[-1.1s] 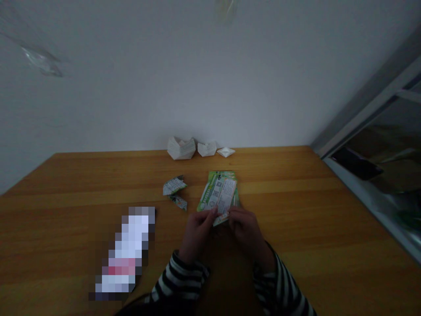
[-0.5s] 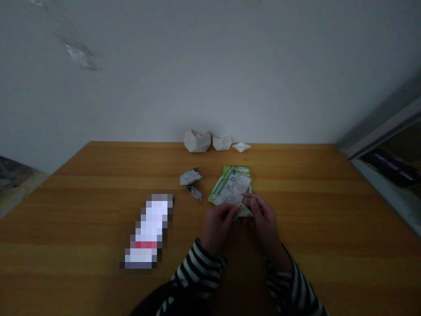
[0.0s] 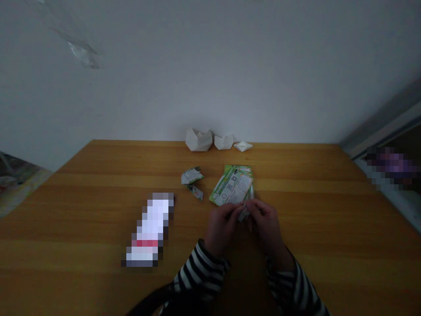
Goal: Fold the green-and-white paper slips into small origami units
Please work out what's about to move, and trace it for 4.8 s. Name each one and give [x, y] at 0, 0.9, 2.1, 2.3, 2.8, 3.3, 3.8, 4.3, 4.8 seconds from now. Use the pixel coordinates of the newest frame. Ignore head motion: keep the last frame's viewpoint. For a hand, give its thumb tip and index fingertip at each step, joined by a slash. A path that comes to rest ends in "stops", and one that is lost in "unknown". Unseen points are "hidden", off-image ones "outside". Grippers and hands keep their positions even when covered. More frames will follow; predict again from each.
left hand: [243, 208]/[246, 214] [239, 205]/[237, 200] [241, 205]/[242, 204] [237, 204]/[240, 203] [238, 204]/[241, 203] [237, 204]/[241, 202] [244, 208]/[247, 202] [239, 205]/[241, 205] [241, 210]/[243, 203]
right hand: [247, 202]/[242, 208] [241, 208]/[242, 214] [243, 211]/[235, 208] [242, 209]/[233, 204] [242, 209]/[235, 205] [243, 211]/[238, 208] [242, 210]/[242, 211] [248, 203]/[245, 191] [248, 219]/[242, 197]

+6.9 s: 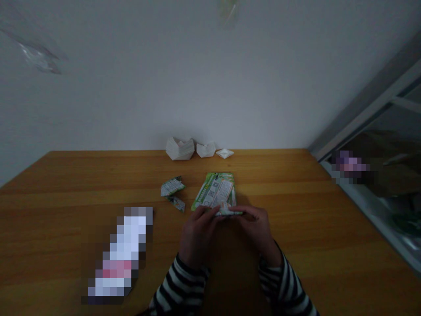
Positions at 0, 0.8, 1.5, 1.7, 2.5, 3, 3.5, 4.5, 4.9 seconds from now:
small folded green-and-white paper slip: [227, 212] [231, 216] [230, 217] [229, 217] [225, 211] [222, 211] [214, 221] [222, 217] [221, 218]
left hand: [218, 217]/[220, 207] [225, 214]/[233, 210] [224, 215]/[231, 216] [229, 220]/[229, 221] [220, 215]/[225, 209] [224, 221]/[224, 205] [218, 220]/[216, 204] [218, 212]/[221, 197] [220, 215]/[222, 217]
right hand: [233, 217]/[230, 211] [232, 218]/[227, 206] [227, 221]/[221, 204] [226, 222]/[221, 205] [227, 214]/[226, 204] [227, 216]/[222, 202] [225, 226]/[214, 214] [222, 217]/[227, 211] [218, 223]/[222, 221]

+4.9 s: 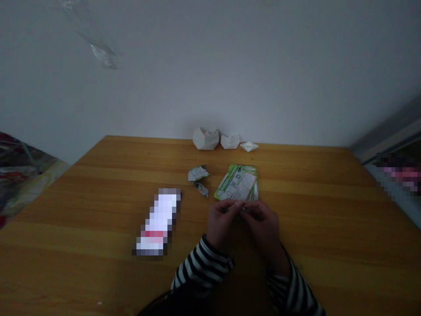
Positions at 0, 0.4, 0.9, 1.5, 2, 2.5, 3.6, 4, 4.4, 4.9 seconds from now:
small folded green-and-white paper slip: [243, 207] [247, 199] [246, 205] [247, 214] [248, 206] [248, 206] [240, 201] [246, 199] [248, 200] [250, 208]
left hand: [243, 204]/[244, 206] [233, 195]/[239, 186] [241, 201]/[245, 196] [250, 208]/[247, 206] [245, 205]/[244, 195] [244, 205]/[249, 204] [236, 208]/[239, 192] [243, 209]/[242, 194] [248, 211]/[246, 194] [244, 207]/[247, 205]
right hand: [240, 211]/[243, 210] [257, 208]/[254, 202] [250, 206]/[256, 196] [253, 204]/[242, 196] [257, 206]/[253, 192] [255, 207]/[251, 203] [243, 213]/[239, 200] [250, 208]/[249, 195] [254, 206]/[253, 201] [254, 206]/[255, 209]

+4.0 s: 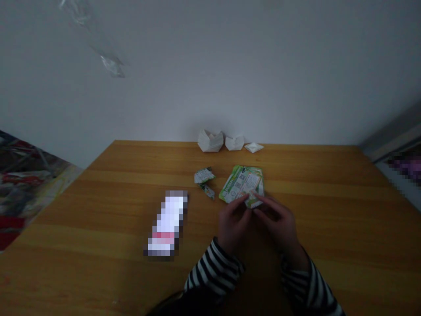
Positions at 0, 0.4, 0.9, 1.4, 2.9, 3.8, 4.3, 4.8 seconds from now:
small folded green-and-white paper slip: [253, 201] [255, 202] [257, 210] [254, 208] [248, 208] [250, 214] [250, 208] [258, 205]
left hand: [251, 211]/[249, 196] [256, 213]/[253, 195] [252, 209]/[254, 207] [249, 205]/[248, 203] [246, 204]/[244, 199] [246, 206]/[251, 210] [247, 204]/[242, 199] [250, 206]/[251, 201]
right hand: [257, 210]/[255, 196] [261, 207]/[259, 202] [261, 208]/[262, 210] [260, 207]/[262, 213] [252, 209]/[250, 198] [251, 211]/[250, 201] [251, 211]/[253, 197] [256, 209]/[258, 193]

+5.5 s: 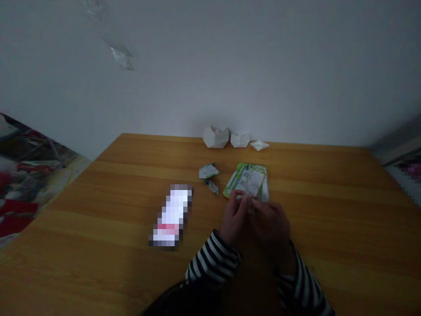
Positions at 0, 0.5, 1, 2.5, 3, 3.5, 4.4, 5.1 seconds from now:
small folded green-and-white paper slip: [252, 203] [247, 209] [254, 201] [262, 206] [262, 208] [263, 203] [257, 206] [250, 196]
right hand: [253, 214]/[253, 203] [251, 216]/[246, 203] [262, 207]/[259, 204] [264, 201]/[267, 198] [264, 203]/[263, 196] [263, 203]/[261, 196] [261, 208]/[255, 198] [260, 206]/[251, 204]

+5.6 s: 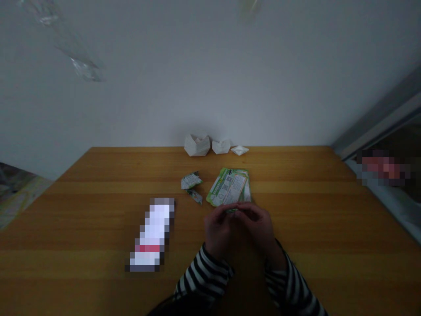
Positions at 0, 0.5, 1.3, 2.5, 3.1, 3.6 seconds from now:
small folded green-and-white paper slip: [232, 212] [239, 211] [238, 210] [245, 209] [236, 209] [239, 212]
left hand: [233, 214]/[238, 207] [237, 214]/[242, 206] [240, 216]/[240, 207] [242, 218]/[245, 216] [228, 206]/[224, 207] [231, 209]/[232, 209]
right hand: [237, 213]/[237, 209] [242, 209]/[239, 211] [244, 208]/[241, 212] [257, 207]/[253, 210] [247, 210]/[244, 212] [236, 213]/[234, 207]

